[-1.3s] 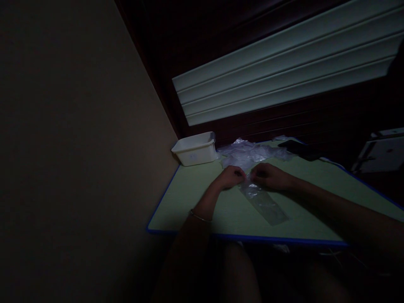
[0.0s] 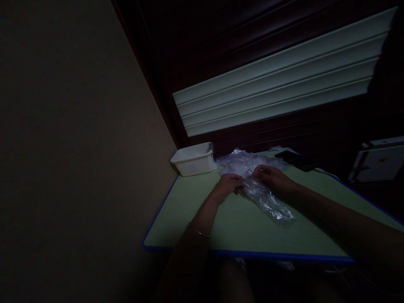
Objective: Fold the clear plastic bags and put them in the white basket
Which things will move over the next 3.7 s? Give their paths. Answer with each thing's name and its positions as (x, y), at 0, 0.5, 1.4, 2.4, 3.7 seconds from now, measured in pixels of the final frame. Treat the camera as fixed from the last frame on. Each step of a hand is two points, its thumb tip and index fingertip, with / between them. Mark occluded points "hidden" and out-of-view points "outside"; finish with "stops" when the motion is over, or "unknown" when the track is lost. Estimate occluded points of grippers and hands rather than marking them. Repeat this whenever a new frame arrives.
clear plastic bag: (265, 198) (267, 200) (265, 198) (247, 181) (254, 183)
left hand: (244, 183)/(244, 182) (246, 177)/(246, 177) (249, 178)/(246, 181) (236, 168)/(233, 171) (239, 165)/(239, 162)
right hand: (253, 175)/(255, 175) (251, 178)/(254, 171) (252, 175)/(253, 179) (251, 181)/(257, 189) (252, 174)/(256, 182)

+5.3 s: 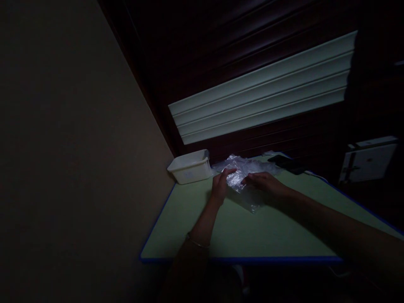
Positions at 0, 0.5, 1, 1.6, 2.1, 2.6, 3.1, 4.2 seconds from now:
clear plastic bag: (244, 190) (228, 182) (246, 192) (246, 187) (248, 193) (249, 188) (247, 188) (246, 184)
left hand: (226, 168)/(235, 170) (207, 165)/(215, 165) (240, 178)/(239, 170) (240, 176)/(238, 172) (242, 179)/(240, 180) (238, 181)/(239, 176) (244, 183)/(242, 184) (242, 180)/(240, 180)
right hand: (247, 176)/(244, 184) (248, 184)/(252, 197) unknown

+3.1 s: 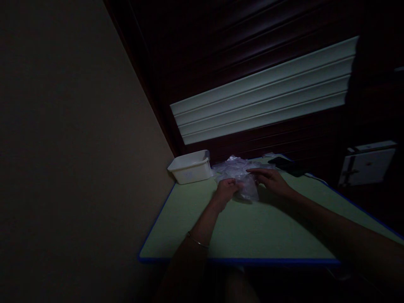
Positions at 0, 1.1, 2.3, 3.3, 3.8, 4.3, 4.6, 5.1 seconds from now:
clear plastic bag: (247, 189) (246, 185) (248, 197) (247, 186) (247, 188) (238, 184) (238, 184) (246, 189)
left hand: (244, 184)/(242, 185) (242, 181)/(240, 181) (241, 178)/(246, 187) (240, 178)/(240, 180) (239, 178)/(239, 180) (232, 175)/(231, 176) (230, 176)/(229, 176) (239, 179)/(238, 180)
right hand: (254, 176)/(247, 174) (246, 167)/(248, 178) (243, 180)/(246, 189) (251, 167)/(244, 170) (247, 172)/(244, 181) (247, 176)/(246, 186) (248, 179)/(252, 192) (249, 174)/(236, 173)

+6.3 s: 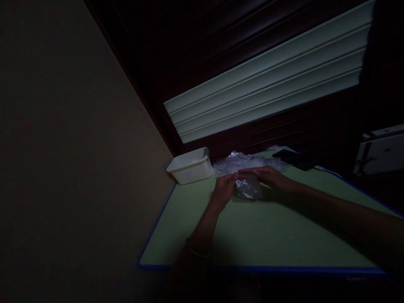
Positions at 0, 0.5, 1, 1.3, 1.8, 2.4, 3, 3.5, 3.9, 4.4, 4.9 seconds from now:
clear plastic bag: (248, 187) (249, 187) (251, 190) (252, 192) (255, 183) (255, 178) (252, 192) (254, 187) (255, 178) (254, 180) (252, 190)
left hand: (238, 173)/(244, 177) (242, 176)/(248, 180) (243, 177)/(250, 180) (245, 178)/(254, 182) (249, 183)/(259, 189) (246, 183)/(258, 190) (242, 176)/(254, 181) (240, 174)/(251, 181) (242, 177)/(253, 185) (236, 175)/(252, 182) (249, 180)/(260, 185)
right hand: (251, 171)/(239, 172) (252, 170)/(239, 173) (252, 171)/(239, 176) (253, 169)/(239, 179) (256, 160)/(243, 169) (259, 156)/(245, 165) (252, 168)/(239, 179) (254, 163)/(241, 174) (259, 157)/(245, 165) (259, 158)/(245, 166) (254, 167)/(240, 175)

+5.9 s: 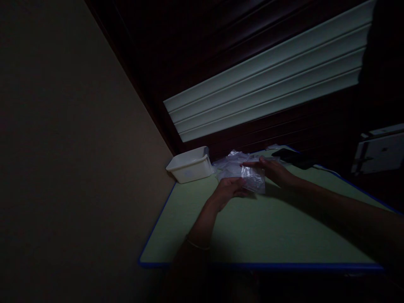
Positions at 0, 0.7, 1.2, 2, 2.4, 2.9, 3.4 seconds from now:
clear plastic bag: (253, 179) (246, 174) (248, 181) stops
left hand: (245, 180)/(249, 184) (243, 176)/(244, 180) (243, 177)/(244, 180) (242, 178)/(241, 181) (242, 178)/(241, 181) (240, 179)/(240, 176) (241, 180)/(239, 177)
right hand: (258, 157)/(244, 165) (253, 167)/(251, 170) (250, 175)/(253, 180) (250, 176)/(255, 181) (251, 177)/(253, 181) (253, 175)/(250, 175) (256, 173)/(251, 176)

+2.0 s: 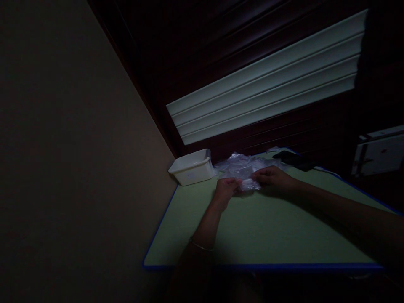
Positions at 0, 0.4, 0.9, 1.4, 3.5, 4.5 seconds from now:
left hand: (244, 180)/(243, 183) (244, 180)/(243, 184) (242, 181)/(242, 178) (243, 182)/(241, 180) (245, 175)/(258, 185) (249, 180)/(264, 190)
right hand: (252, 178)/(257, 184) (252, 179)/(255, 183) (255, 177)/(252, 177) (258, 176)/(253, 178) unknown

